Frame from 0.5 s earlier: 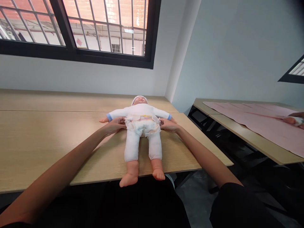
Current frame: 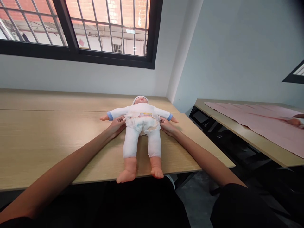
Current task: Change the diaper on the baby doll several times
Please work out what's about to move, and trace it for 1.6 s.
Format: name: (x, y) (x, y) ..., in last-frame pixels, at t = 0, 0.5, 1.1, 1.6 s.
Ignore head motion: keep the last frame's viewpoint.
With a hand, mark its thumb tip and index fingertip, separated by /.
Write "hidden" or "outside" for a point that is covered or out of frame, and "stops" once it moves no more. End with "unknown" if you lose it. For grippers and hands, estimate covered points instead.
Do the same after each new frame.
right hand: (155, 124)/(152, 120) (158, 120)/(158, 120) (155, 117)/(153, 116) (149, 117)/(154, 121)

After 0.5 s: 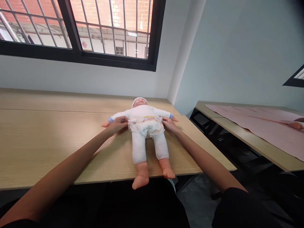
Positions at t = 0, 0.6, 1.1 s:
right hand: (159, 122)/(159, 121) (156, 119)/(155, 117) (150, 119)/(155, 123)

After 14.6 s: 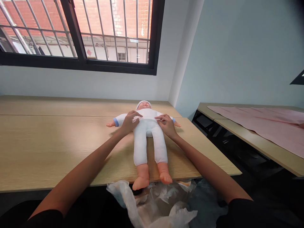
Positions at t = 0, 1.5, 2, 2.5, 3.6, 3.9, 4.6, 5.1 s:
left hand: (139, 119)/(142, 118) (141, 120)/(145, 121) (142, 120)/(143, 121) (140, 117)/(139, 121) (140, 119)/(142, 120) (138, 120)/(140, 119) (139, 118)/(136, 119) (137, 120)/(135, 120)
right hand: (158, 120)/(155, 119) (159, 120)/(156, 117) (156, 120)/(155, 119) (157, 118)/(156, 120) (156, 120)/(155, 120) (157, 120)/(156, 120) (156, 119)/(157, 118) (158, 118)/(162, 119)

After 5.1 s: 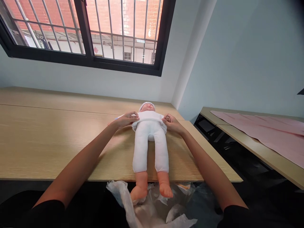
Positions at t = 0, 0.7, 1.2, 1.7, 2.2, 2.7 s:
baby doll in white outfit: (151, 131) (151, 132) (150, 132) (150, 132) (150, 131) (150, 141)
left hand: (140, 119)/(138, 119) (145, 121)/(145, 122) (145, 120)/(143, 131) (151, 129)/(151, 118) (133, 122)/(133, 115) (150, 144)/(141, 122)
right hand: (161, 119)/(164, 120) (159, 123)/(156, 121) (159, 122)/(159, 130) (150, 132)/(148, 119) (169, 129)/(168, 121) (152, 147)/(159, 129)

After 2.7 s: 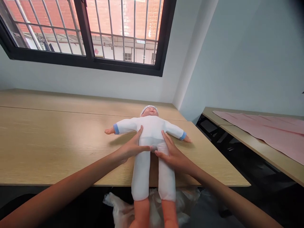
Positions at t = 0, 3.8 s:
baby doll in white outfit: (152, 143) (149, 124)
white disposable diaper: (154, 210) (191, 156)
left hand: (153, 147)/(143, 124) (140, 129)/(149, 137)
right hand: (154, 150)/(161, 130) (183, 145)/(180, 131)

